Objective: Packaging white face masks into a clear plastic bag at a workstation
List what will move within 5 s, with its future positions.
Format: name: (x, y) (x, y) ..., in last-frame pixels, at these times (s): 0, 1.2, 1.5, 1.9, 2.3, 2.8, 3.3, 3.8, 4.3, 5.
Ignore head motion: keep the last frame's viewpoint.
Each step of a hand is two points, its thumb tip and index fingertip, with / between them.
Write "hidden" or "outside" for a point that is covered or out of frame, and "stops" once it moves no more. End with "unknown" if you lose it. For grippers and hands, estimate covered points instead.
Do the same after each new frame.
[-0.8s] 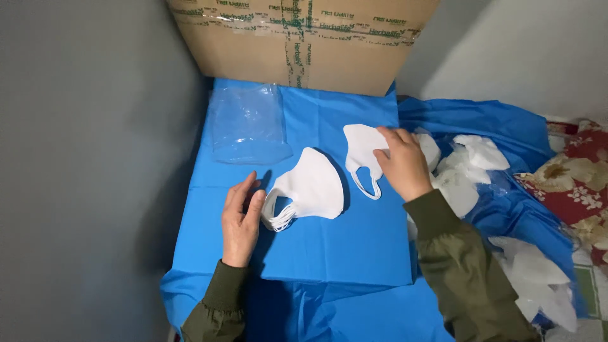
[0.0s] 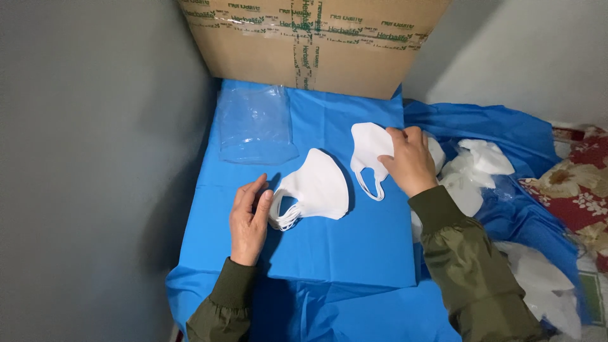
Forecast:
white face mask: (372, 148) (315, 179) (315, 181) (314, 184) (315, 185) (317, 184) (317, 184) (317, 184) hidden hidden
white face mask: hidden (377, 155) (377, 155) (377, 155) (377, 155) (377, 155) (375, 152) (368, 143) (318, 178) (316, 182)
left hand: (267, 190)/(263, 175) (276, 193)/(274, 176) (277, 199)/(272, 182) (278, 203)/(274, 186) (276, 204)/(277, 189) (279, 195)/(266, 180) (277, 197)/(266, 180) (285, 193)/(257, 154) (275, 190)/(271, 170) (289, 191)/(269, 172)
right hand: (382, 159)/(392, 131) (341, 181)/(339, 161) (339, 184)/(333, 167) (339, 183)/(332, 169) (340, 190)/(332, 178) (386, 153)/(395, 131) (385, 151)/(394, 132) (390, 149)/(387, 138) (345, 182)/(346, 155) (341, 186)/(351, 164)

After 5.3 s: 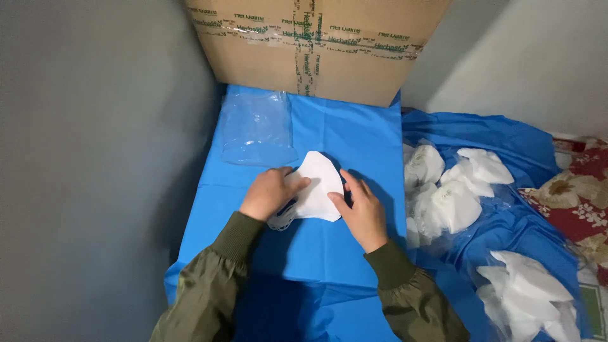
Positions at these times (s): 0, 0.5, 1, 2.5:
stack of white face masks: (314, 191) (316, 193) (319, 198) (322, 219)
left hand: (313, 178)/(293, 172) (320, 185)/(292, 174) (316, 216)/(311, 183) (328, 234)/(309, 220)
right hand: (330, 196)/(343, 173) (329, 200)/(343, 174) (331, 215)/(343, 172) (333, 238)/(344, 198)

